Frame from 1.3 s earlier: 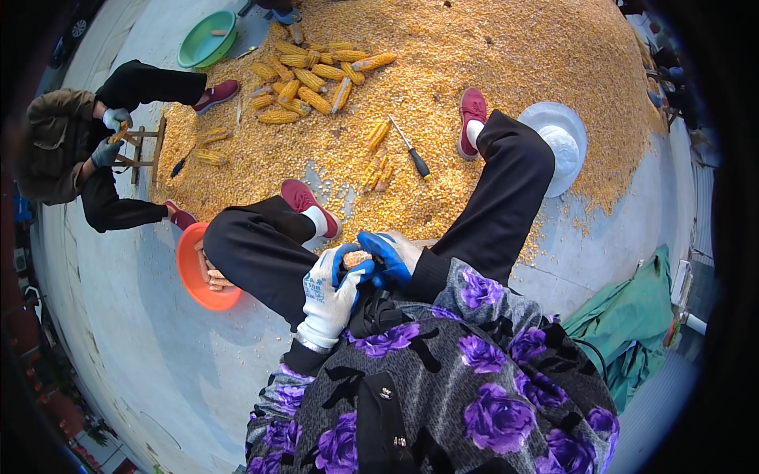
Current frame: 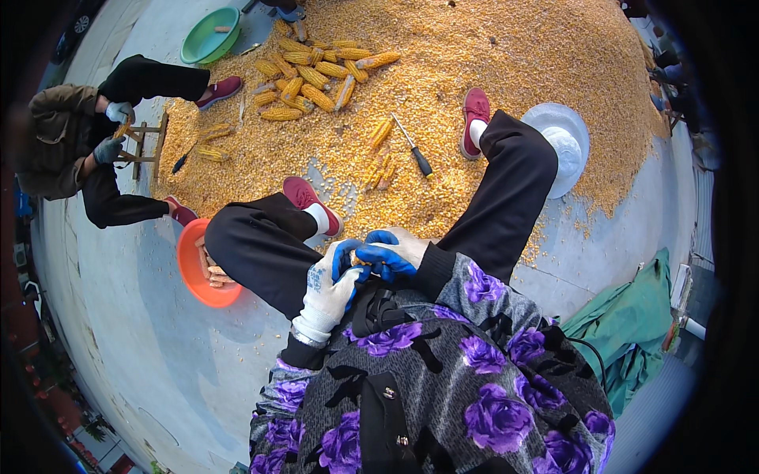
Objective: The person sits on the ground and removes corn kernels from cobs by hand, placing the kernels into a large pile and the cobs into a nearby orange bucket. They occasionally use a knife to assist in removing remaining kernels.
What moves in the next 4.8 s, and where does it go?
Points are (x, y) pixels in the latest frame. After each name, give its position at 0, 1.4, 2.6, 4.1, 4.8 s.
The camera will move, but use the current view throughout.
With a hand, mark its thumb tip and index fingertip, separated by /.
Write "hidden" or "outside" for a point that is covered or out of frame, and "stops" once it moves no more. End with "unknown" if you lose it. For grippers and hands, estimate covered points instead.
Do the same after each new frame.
short bare corn cob: (357, 257) (357, 249) (197, 252) hidden hidden
short partly shelled corn cob: (387, 175) (387, 175) (387, 175) (364, 186) (355, 238)
left hand: (357, 270)/(359, 243) (361, 254)/(355, 246) (206, 261)/(191, 245) (225, 197)/(205, 187) (321, 224)/(338, 228)
right hand: (357, 247)/(358, 258) (363, 237)/(362, 254) (373, 204)/(373, 213) (365, 199)/(375, 195) (356, 249)/(363, 229)

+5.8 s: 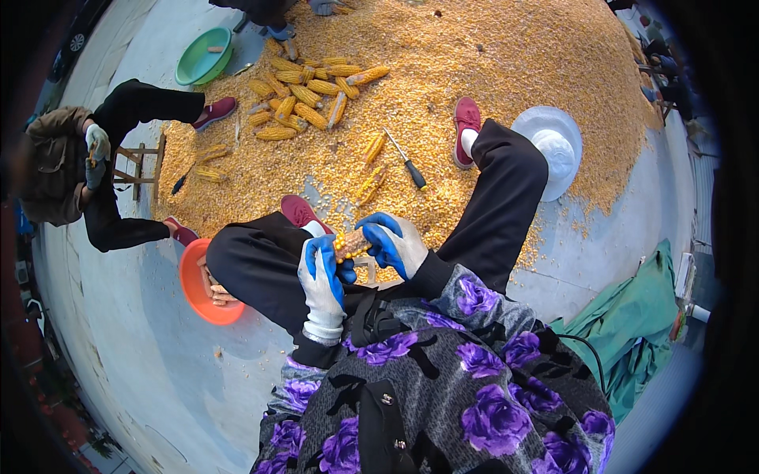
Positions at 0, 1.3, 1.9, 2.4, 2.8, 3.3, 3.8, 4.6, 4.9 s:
short partly shelled corn cob: (352, 245) (363, 249) (368, 258) (367, 261) (360, 261) (363, 257) (367, 254) (363, 265) (363, 265)
left hand: (326, 242)/(337, 241) (345, 236)/(361, 246) (366, 274)/(358, 251) (367, 270)/(363, 252) (364, 275)/(363, 265) (367, 285)/(354, 260) (369, 285)/(371, 267) (369, 284)/(352, 258) (369, 287)/(361, 266)
right hand: (368, 225)/(361, 232) (375, 238)/(369, 241) (371, 260)/(362, 245) (366, 265)/(361, 254) (366, 265)/(361, 254) (368, 252)/(366, 252) (366, 245)/(374, 243) (370, 255)/(366, 258) (377, 261)/(372, 264)

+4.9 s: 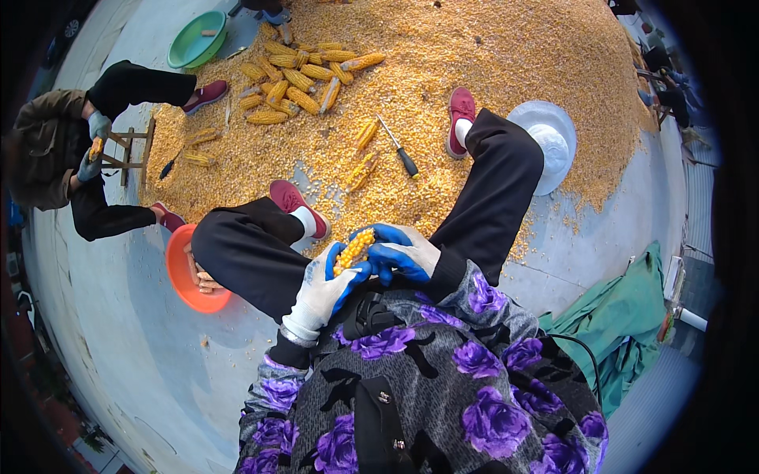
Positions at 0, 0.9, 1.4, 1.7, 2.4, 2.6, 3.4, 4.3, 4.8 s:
short partly shelled corn cob: (353, 250) (356, 255) (361, 244) (354, 242) (352, 238) (355, 240) (358, 230) (360, 233) (365, 237)
left hand: (359, 274)/(351, 252) (361, 275)/(346, 251) (367, 261)/(347, 245) (359, 257)/(338, 244) (361, 260)/(337, 232) (366, 255)/(351, 232) (347, 235)/(349, 228) (360, 231)/(353, 225) (363, 228)/(359, 234)
right hand: (369, 246)/(364, 249) (367, 254)/(360, 248) (364, 215)/(363, 228) (366, 209)/(355, 226) (367, 223)/(353, 223) (372, 223)/(359, 220) (374, 221)/(365, 219) (374, 235)/(368, 224) (368, 241)/(368, 233)

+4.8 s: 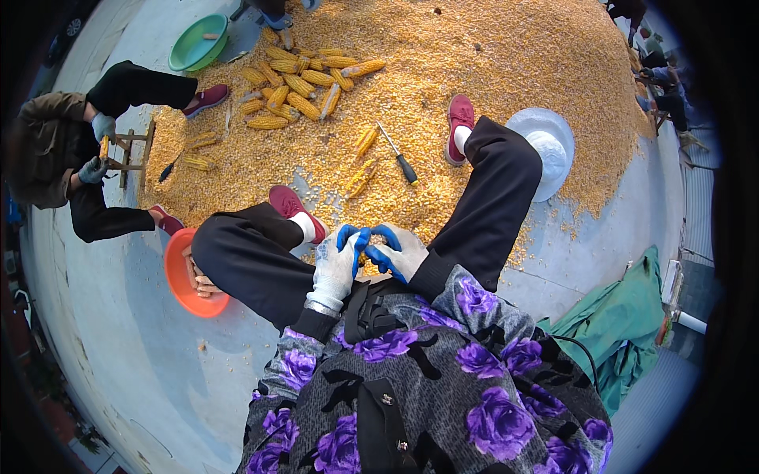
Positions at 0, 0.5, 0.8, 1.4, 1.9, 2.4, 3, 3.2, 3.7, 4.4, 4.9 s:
short partly shelled corn cob: (365, 243) (365, 246) (362, 249) (363, 248) (367, 231) (360, 228) (370, 231) (370, 234) (367, 235) (361, 235) (361, 231)
left hand: (364, 234)/(359, 240) (354, 233)/(356, 230) (347, 230)/(351, 229) (349, 240)/(349, 230) (339, 220)/(350, 228) (355, 221)/(348, 216) (358, 251)/(347, 228) (361, 254)/(347, 230) (361, 254)/(350, 240) (352, 251)/(345, 244) (352, 255)/(344, 244)
right hand: (368, 247)/(368, 239) (371, 252)/(370, 238) (369, 251)/(369, 237) (369, 251)/(364, 236) (388, 215)/(377, 228) (382, 218)/(374, 229) (392, 210)/(379, 228) (384, 212)/(380, 229) (377, 221)/(376, 233) (380, 218)/(375, 230) (372, 230)/(371, 240)

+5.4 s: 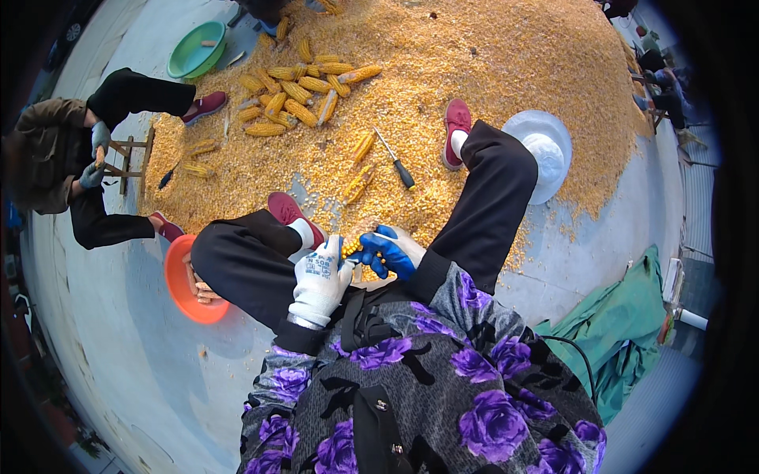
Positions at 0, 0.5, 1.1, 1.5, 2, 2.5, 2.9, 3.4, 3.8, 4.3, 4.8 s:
short partly shelled corn cob: (358, 242) (364, 246) (363, 253) (361, 256) (363, 249) (362, 250) (362, 253) (357, 235) (350, 237) (360, 233) (370, 218)
left hand: (351, 260)/(338, 246) (358, 270)/(340, 246) (368, 277)/(368, 275) (367, 277)/(364, 274) (368, 270)/(361, 268) (365, 263)/(357, 259) (359, 271)/(343, 248) (340, 224)/(346, 230) (351, 229)/(342, 221) (351, 211)/(348, 212) (337, 228)/(331, 228)
right hand: (362, 234)/(360, 247) (357, 243)/(365, 252) (369, 257)/(359, 224) (363, 256)/(359, 240) (375, 220)/(365, 220) (367, 228)/(367, 212) (381, 232)/(372, 213) (370, 232)/(363, 232) (354, 249)/(353, 235) (373, 227)/(361, 238) (383, 215)/(386, 213)

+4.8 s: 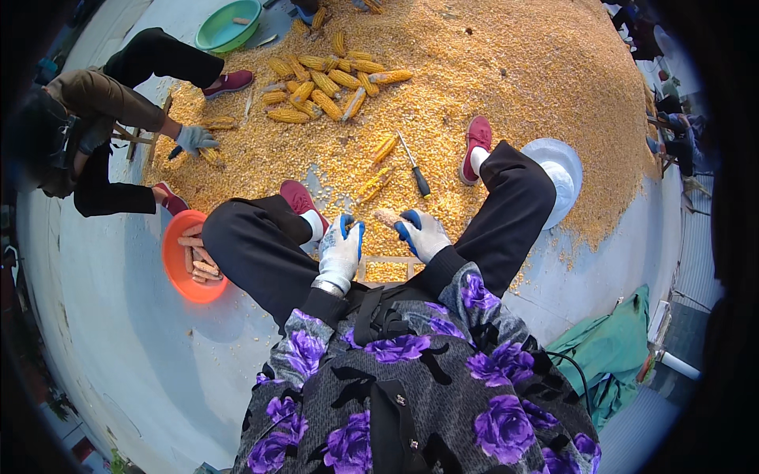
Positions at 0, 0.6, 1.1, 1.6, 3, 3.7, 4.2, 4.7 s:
short partly shelled corn cob: (390, 219) (152, 222) hidden hidden hidden hidden hidden hidden
long partly shelled corn cob: (376, 184) (376, 184) (376, 184) (374, 198) (374, 222) (371, 218) (368, 216) (349, 219)
left hand: (356, 225)/(349, 223) (377, 237)/(368, 222) (331, 141)/(321, 135) (339, 122)/(328, 111) (341, 169)/(349, 174) (332, 161)/(350, 174) (351, 176)/(343, 165) (314, 172)/(324, 178)
right hand: (404, 219)/(406, 217) (170, 188)/(193, 158) (392, 155)/(398, 150) (386, 206)/(389, 201) (394, 214)/(366, 233) (388, 210)/(362, 230) (382, 210)/(360, 221) (360, 241)/(367, 211)

